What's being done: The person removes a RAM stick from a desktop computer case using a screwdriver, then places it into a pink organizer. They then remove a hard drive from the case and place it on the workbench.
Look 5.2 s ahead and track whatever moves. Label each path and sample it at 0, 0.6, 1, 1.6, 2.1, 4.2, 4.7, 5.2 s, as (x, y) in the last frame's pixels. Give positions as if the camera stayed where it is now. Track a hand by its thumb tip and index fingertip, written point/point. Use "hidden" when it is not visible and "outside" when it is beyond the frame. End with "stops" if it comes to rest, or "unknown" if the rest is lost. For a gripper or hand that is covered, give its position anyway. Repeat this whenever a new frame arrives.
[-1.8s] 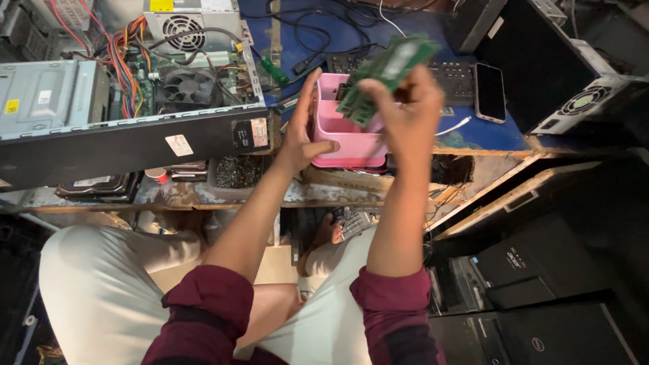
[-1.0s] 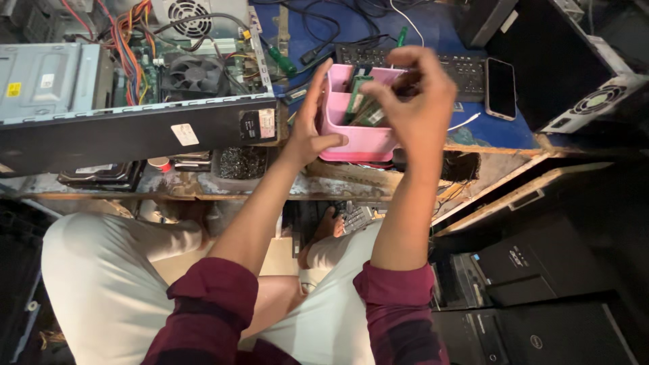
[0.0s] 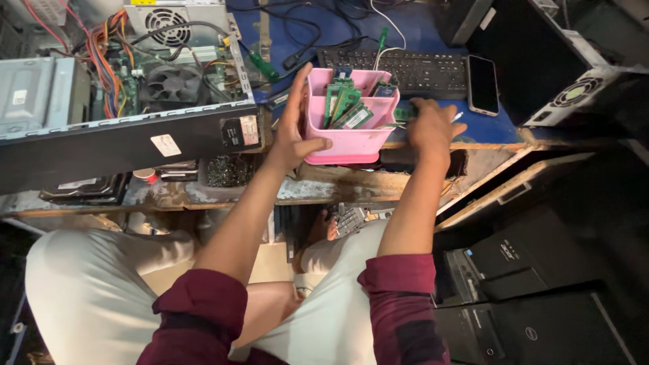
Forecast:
pink plastic organizer: (348, 118) (348, 115) (347, 116) (352, 114) (434, 67) hidden (457, 58) (457, 58)
bunch of long green RAM sticks: (408, 115) (490, 66) (393, 88) (487, 29) stops
left hand: (330, 146)/(307, 65) (328, 146)/(306, 66) (328, 146)/(308, 66) (332, 144)/(307, 67) (335, 138)/(332, 115) unknown
right hand: (415, 124)/(414, 100) (475, 66)/(487, 62) (387, 94)/(395, 75) (363, 149)/(371, 88) (400, 86)/(457, 66) unknown

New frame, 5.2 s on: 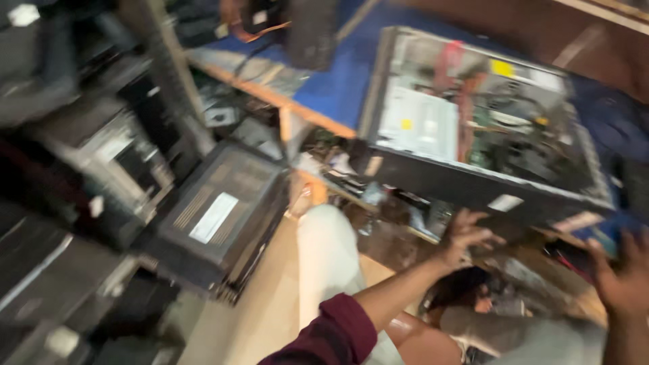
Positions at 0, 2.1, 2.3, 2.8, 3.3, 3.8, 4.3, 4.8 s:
open desktop computer case: (482, 132) (451, 134) (465, 121) (587, 181) (580, 181) (499, 148) (507, 144) (503, 141)
left hand: (484, 243)/(482, 211) (497, 233)/(476, 208) (511, 244)/(509, 239) unknown
right hand: (592, 243)/(621, 233) (530, 144)/(552, 135) (539, 150)/(562, 139) (576, 174)/(595, 165) (553, 173)/(576, 166) (551, 174)/(575, 171) (554, 173)/(582, 184) (555, 173)/(579, 179)

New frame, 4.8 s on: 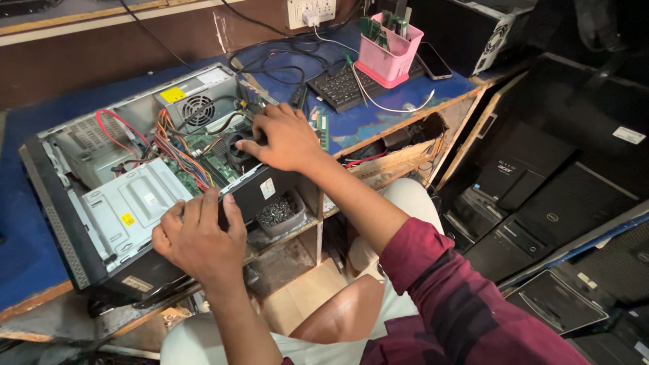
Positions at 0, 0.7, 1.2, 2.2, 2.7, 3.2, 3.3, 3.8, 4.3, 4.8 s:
open desktop computer case: (162, 177) (165, 177) (165, 176) (170, 174) (169, 174) (169, 174) (170, 174) (192, 171) (187, 154) (189, 157)
left hand: (228, 195)/(214, 193) (229, 195)/(216, 192) (229, 194)/(216, 189) (225, 198)/(209, 190) (224, 198)/(208, 189) (232, 202)/(208, 189) (234, 204)/(211, 189) (211, 205)/(200, 196) (201, 211)/(188, 209) (203, 207)/(192, 201)
right hand: (240, 150)/(260, 137) (255, 153)/(247, 133) (251, 149)/(261, 135) (250, 153)/(245, 133) (247, 151)/(253, 137) (247, 149)/(251, 134) (243, 146)/(248, 131) (338, 139)/(338, 127) (336, 154)/(327, 132) (341, 174)/(324, 126)

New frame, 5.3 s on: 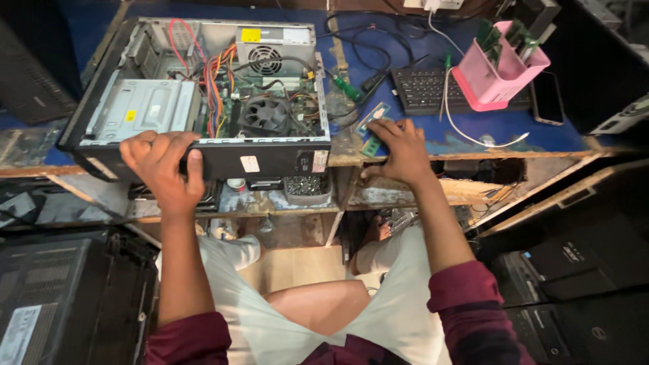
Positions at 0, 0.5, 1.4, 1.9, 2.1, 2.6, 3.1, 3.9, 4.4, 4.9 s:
right hand: (367, 179)/(370, 124) (369, 170)/(364, 142) (323, 202)/(308, 188) (330, 197)/(322, 185) (310, 199)/(304, 180) (317, 199)/(303, 186) (302, 200)/(296, 193) (320, 198)/(315, 192) (304, 194)/(304, 183) (303, 188)/(307, 183)

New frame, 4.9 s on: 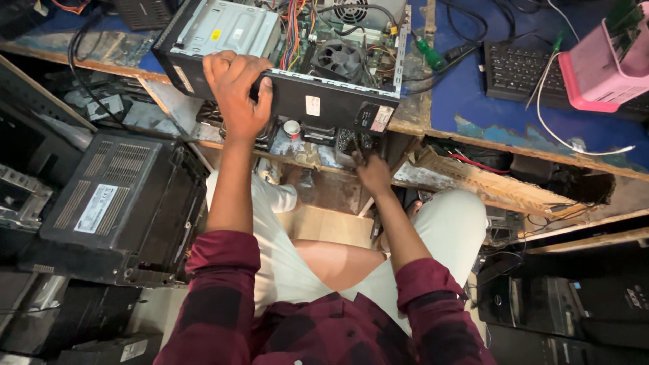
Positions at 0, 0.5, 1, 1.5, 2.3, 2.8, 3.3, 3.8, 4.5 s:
open desktop computer case: (284, 46) (283, 46) (286, 46) (284, 49) (287, 49) (284, 39) (283, 32) (275, 25) (280, 30)
right hand: (356, 154)/(361, 151) (351, 161)/(353, 148) (345, 170)/(350, 153) (348, 162)/(367, 146) (337, 143)/(350, 146) (331, 143)/(351, 152) (348, 147)/(357, 147) (375, 170)/(378, 160) (380, 162)/(384, 151)

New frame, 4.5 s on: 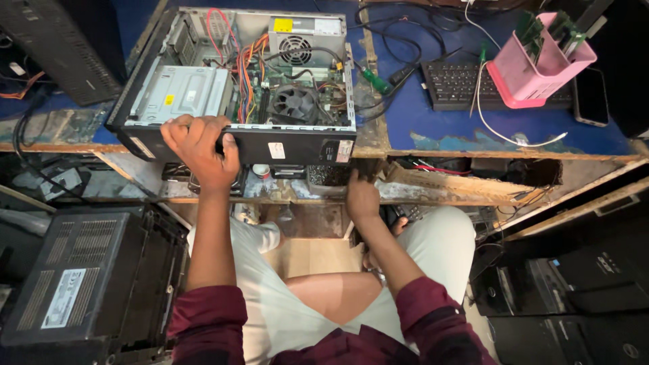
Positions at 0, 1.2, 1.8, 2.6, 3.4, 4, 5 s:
open desktop computer case: (238, 87) (246, 103) (242, 129) (240, 135) (297, 128) hidden hidden
left hand: (234, 132)/(227, 120) (242, 138)/(234, 122) (260, 149)/(237, 124) (251, 139)/(227, 107) (300, 171)/(272, 143) (367, 170)/(346, 171) (332, 179)/(310, 181)
right hand: (356, 184)/(357, 173) (322, 160)/(324, 119) (325, 152)/(328, 114) (319, 147)/(331, 110) (447, 172)/(442, 173) (422, 270)/(401, 275) (400, 215)/(388, 210)

